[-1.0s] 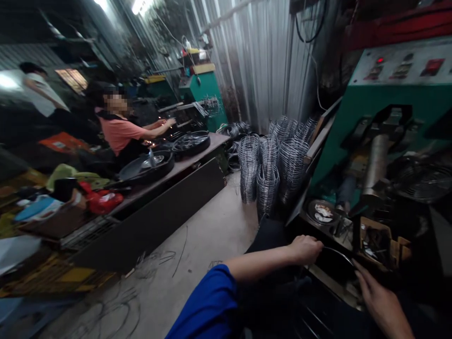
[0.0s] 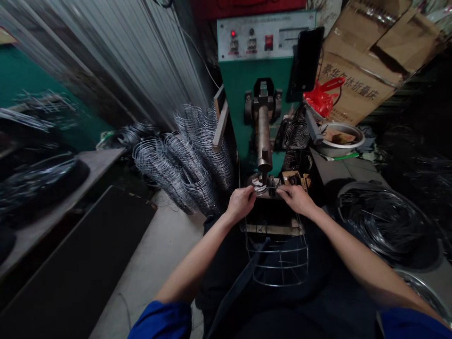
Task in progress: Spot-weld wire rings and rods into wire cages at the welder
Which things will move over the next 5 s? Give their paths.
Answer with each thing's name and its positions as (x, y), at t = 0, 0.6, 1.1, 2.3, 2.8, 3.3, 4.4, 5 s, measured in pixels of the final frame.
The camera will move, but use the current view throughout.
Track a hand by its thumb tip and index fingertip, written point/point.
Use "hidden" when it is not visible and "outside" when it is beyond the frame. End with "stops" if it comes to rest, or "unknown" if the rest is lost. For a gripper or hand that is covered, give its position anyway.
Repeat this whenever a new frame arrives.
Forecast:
wire cage with long handle: (277, 249) (275, 245) (277, 246) (283, 221) (275, 220) (268, 219) (252, 206) (247, 197)
left hand: (254, 193)/(252, 199) (252, 190)/(252, 195) (252, 190)/(253, 195) (278, 238)/(274, 234) unknown
right hand: (278, 190)/(280, 198) (276, 187)/(274, 190) (276, 187)/(273, 189) (359, 226)/(361, 218) (398, 284)/(402, 291) (411, 294)/(423, 313) (272, 200)/(266, 200) (266, 190)/(262, 191)

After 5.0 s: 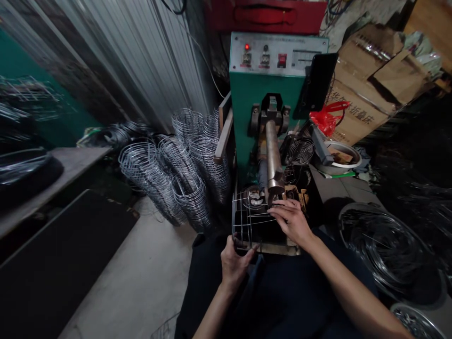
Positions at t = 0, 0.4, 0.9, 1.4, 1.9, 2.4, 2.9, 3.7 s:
wire cage with long handle: (251, 218) (252, 218) (250, 210) (278, 278) (268, 248) (267, 246) (258, 243) (256, 239)
left hand: (254, 244)/(240, 236) (255, 244)/(242, 246) (252, 233)/(239, 235) (232, 258)/(246, 264) (263, 279)/(249, 275) (267, 282)/(255, 275) (260, 277)/(249, 270) (254, 270)/(238, 251)
right hand: (273, 213)/(268, 213) (277, 211)/(274, 211) (279, 205)/(275, 204) (292, 260)/(282, 245) (370, 290)/(365, 288) (401, 334)/outside unknown

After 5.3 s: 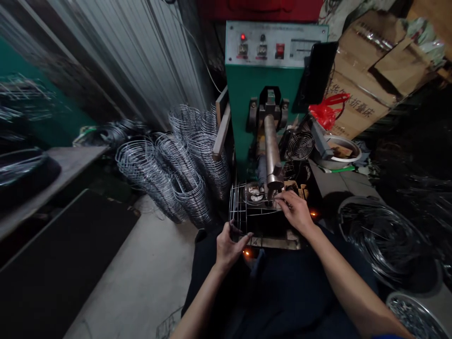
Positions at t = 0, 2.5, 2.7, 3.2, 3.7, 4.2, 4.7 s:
wire ring basket: hidden hidden hidden (268, 242) (253, 231) (249, 225) (255, 216)
U-shaped wire rod: hidden hidden hidden (382, 237) (317, 213) (279, 226) (277, 216)
right hand: (278, 199)/(275, 201) (360, 249)/(363, 247) (362, 250)/(364, 247) (377, 243)/(373, 240) (334, 214)/(327, 215) (294, 222)/(305, 234) (288, 213)/(298, 222)

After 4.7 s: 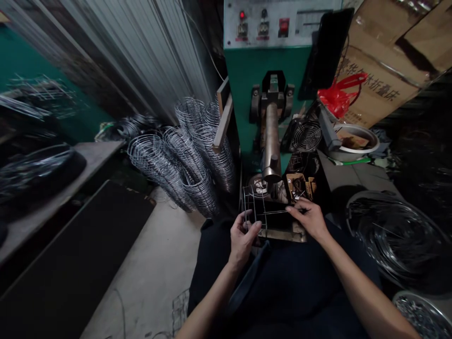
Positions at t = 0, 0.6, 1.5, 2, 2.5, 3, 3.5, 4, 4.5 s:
wire ring basket: (254, 209) (258, 197) (260, 192) (260, 197) (261, 196) (260, 217) (259, 214) (260, 209) (261, 203)
U-shaped wire rod: (277, 210) (277, 199) (278, 194) hidden hidden hidden hidden hidden hidden
U-shaped wire rod: hidden hidden hidden hidden (386, 237) (314, 208) (287, 209) (288, 206) (287, 205)
left hand: (260, 223)/(252, 212) (261, 207)/(254, 200) (262, 199)/(256, 193) (266, 199)/(257, 193) (269, 200)/(259, 195) (266, 230)/(255, 218) (261, 226)/(253, 216) (264, 218)/(255, 210) (263, 212)/(256, 204)
right hand: (288, 208)/(298, 217) (288, 195)/(299, 204) (289, 189)/(299, 197) (366, 220)/(368, 217) (383, 243)/(382, 239) (347, 205)/(343, 212) (306, 204)/(316, 215) (305, 197)/(314, 208) (304, 193)/(313, 203)

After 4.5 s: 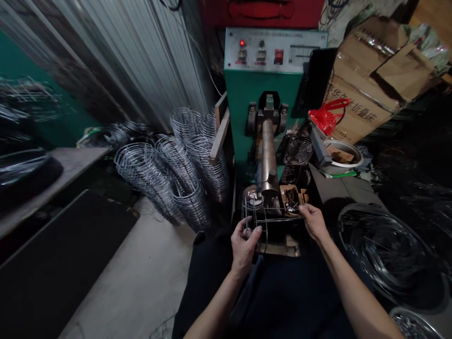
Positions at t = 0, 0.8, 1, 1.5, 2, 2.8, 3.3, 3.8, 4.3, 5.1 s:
wire ring basket: (257, 217) (249, 272) (243, 277) (255, 241) (254, 226) (257, 221) (259, 218) (258, 214) (259, 206) (262, 278)
left hand: (260, 227)/(252, 218) (236, 276)/(229, 232) (238, 287)/(233, 261) (247, 253)/(243, 235) (255, 246)/(242, 225) (259, 236)/(245, 218) (261, 230)/(253, 215) (260, 225)/(248, 210) (261, 218)/(251, 205) (235, 262)/(231, 286)
right hand: (300, 206)/(308, 217) (298, 253)/(295, 248) (291, 269)/(288, 264) (305, 232)/(304, 232) (298, 214)/(307, 221) (294, 208)/(302, 214) (297, 211)/(300, 216) (284, 207)/(290, 214) (284, 202)/(291, 209) (302, 236)/(294, 236)

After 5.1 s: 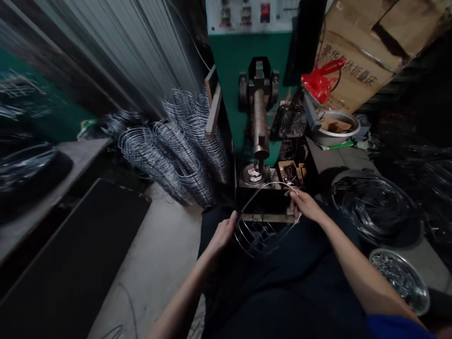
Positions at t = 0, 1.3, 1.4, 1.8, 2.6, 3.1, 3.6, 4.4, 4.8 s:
wire ring basket: (260, 231) (274, 250) (272, 251) (271, 266) (271, 245) (270, 239) (272, 241) (272, 237) (272, 244)
left hand: (236, 220)/(234, 239) (256, 195)/(258, 199) (254, 195)/(255, 199) (253, 210)/(254, 213) (249, 188)/(250, 192) (247, 183)/(248, 188) (246, 182)/(247, 188) (248, 182)/(249, 188) (249, 186)/(248, 189)
right hand: (292, 196)/(287, 199) (280, 196)/(278, 192) (279, 195)/(278, 194) (274, 209)/(272, 207) (275, 185)/(275, 185) (272, 179)/(273, 179) (272, 179)/(273, 180) (277, 180)/(277, 188) (279, 183)/(280, 192)

